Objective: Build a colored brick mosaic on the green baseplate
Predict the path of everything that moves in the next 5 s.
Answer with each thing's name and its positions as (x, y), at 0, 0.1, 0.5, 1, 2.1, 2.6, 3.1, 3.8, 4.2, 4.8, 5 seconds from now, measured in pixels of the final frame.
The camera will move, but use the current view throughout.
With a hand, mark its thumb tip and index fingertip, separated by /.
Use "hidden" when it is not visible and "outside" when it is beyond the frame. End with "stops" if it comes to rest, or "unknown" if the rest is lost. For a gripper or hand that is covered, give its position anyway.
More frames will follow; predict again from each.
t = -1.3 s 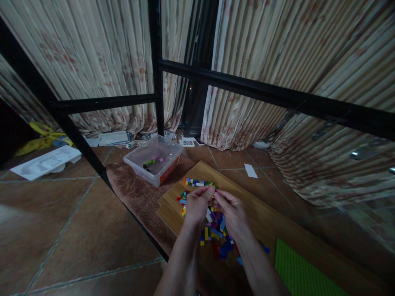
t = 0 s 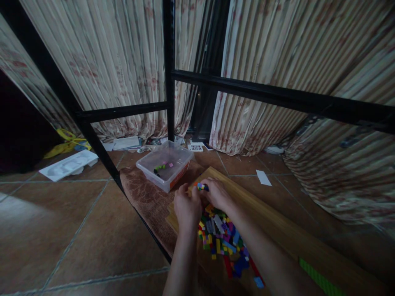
multicolored strip of joined bricks: (201, 187) (202, 187) (216, 196) (220, 198) (226, 201) (225, 202) hidden hidden hidden hidden hidden
left hand: (196, 187)/(192, 185) (202, 185)/(200, 186) (221, 194)/(216, 191) (226, 197)/(220, 195) (232, 200)/(229, 200) (232, 199)/(229, 201) (238, 200)/(234, 197) (236, 202)/(232, 201) (234, 202)/(231, 201) (234, 203)/(231, 201) (226, 202)/(225, 199)
right hand: (202, 192)/(199, 188) (205, 193)/(199, 187) (227, 197)/(223, 194) (233, 200)/(227, 201) (237, 201)/(232, 205) (238, 203)/(233, 204) (235, 201)/(232, 203) (240, 202)/(236, 206) (245, 201)/(235, 203) (233, 201)/(230, 203) (235, 200)/(232, 204)

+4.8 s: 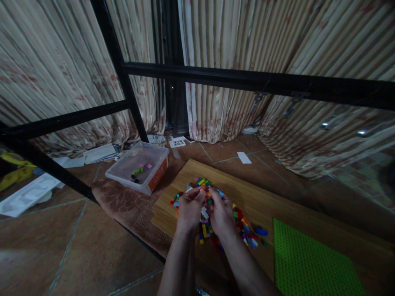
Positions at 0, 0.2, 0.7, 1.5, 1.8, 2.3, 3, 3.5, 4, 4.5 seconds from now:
left hand: (209, 190)/(208, 189) (203, 190)/(203, 188) (195, 204)/(198, 194) (173, 193)/(177, 187) (175, 191)/(176, 187) (199, 182)/(206, 182) (203, 183)/(207, 187) (211, 191)/(210, 188) (198, 194)/(200, 192) (187, 195)/(193, 191)
right hand: (209, 189)/(207, 190) (211, 187)/(210, 191) (209, 198)/(205, 191) (193, 189)/(193, 188) (186, 185)/(186, 185) (198, 185)/(197, 181) (213, 186)/(208, 188) (210, 187)/(207, 188) (208, 194)/(207, 197) (211, 205)/(210, 199)

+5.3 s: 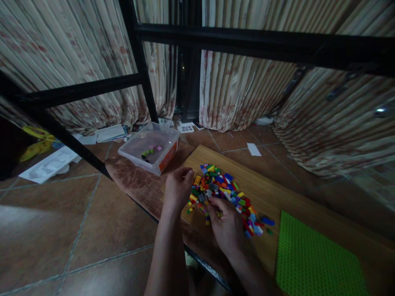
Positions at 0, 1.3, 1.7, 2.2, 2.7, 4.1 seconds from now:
left hand: (194, 172)/(195, 172) (243, 185)/(243, 190) (237, 187)/(237, 195) (238, 190)/(240, 198) (247, 188)/(250, 192) (252, 190)/(247, 191)
right hand: (211, 205)/(209, 199) (246, 189)/(240, 187) (246, 194)/(239, 191) (249, 197)/(240, 193) (257, 191)/(242, 189) (256, 184)/(243, 190)

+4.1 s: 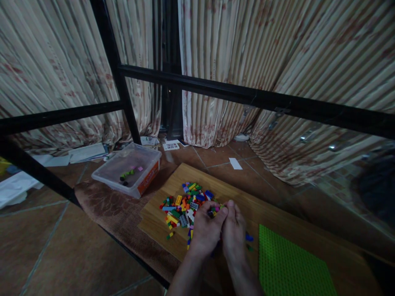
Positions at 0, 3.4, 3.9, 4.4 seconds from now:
left hand: (226, 208)/(223, 209) (162, 214)/(163, 207) (165, 216)/(170, 205) (167, 217)/(173, 209)

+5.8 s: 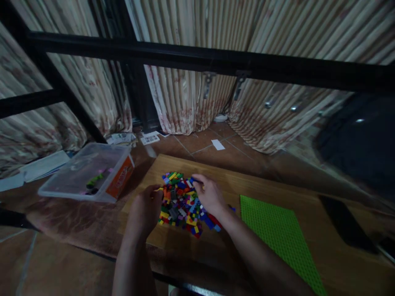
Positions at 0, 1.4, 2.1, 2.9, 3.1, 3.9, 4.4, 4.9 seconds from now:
blue rectangular brick: (193, 181) (263, 224) (262, 223) (264, 223) (261, 219) (253, 203) stops
right hand: (196, 185)/(192, 178) (267, 228)/(256, 222) (266, 228)/(255, 221) (269, 228)/(259, 223) unknown

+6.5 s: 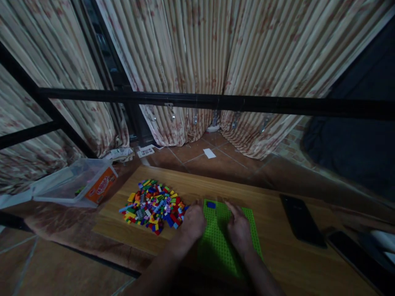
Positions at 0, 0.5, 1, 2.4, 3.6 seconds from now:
green studded baseplate: (230, 235) (230, 235) (230, 235) (222, 239) (232, 240)
blue rectangular brick: (211, 205) (213, 205) hidden (224, 201) (218, 214)
left hand: (200, 215)/(204, 203) (208, 218)/(209, 202) (206, 217)/(206, 207) (210, 202)/(215, 208) (209, 222)/(212, 213)
right hand: (233, 219)/(224, 201) (221, 215)/(216, 203) (209, 205)/(207, 204) (226, 205)/(224, 200) (222, 217)/(216, 214)

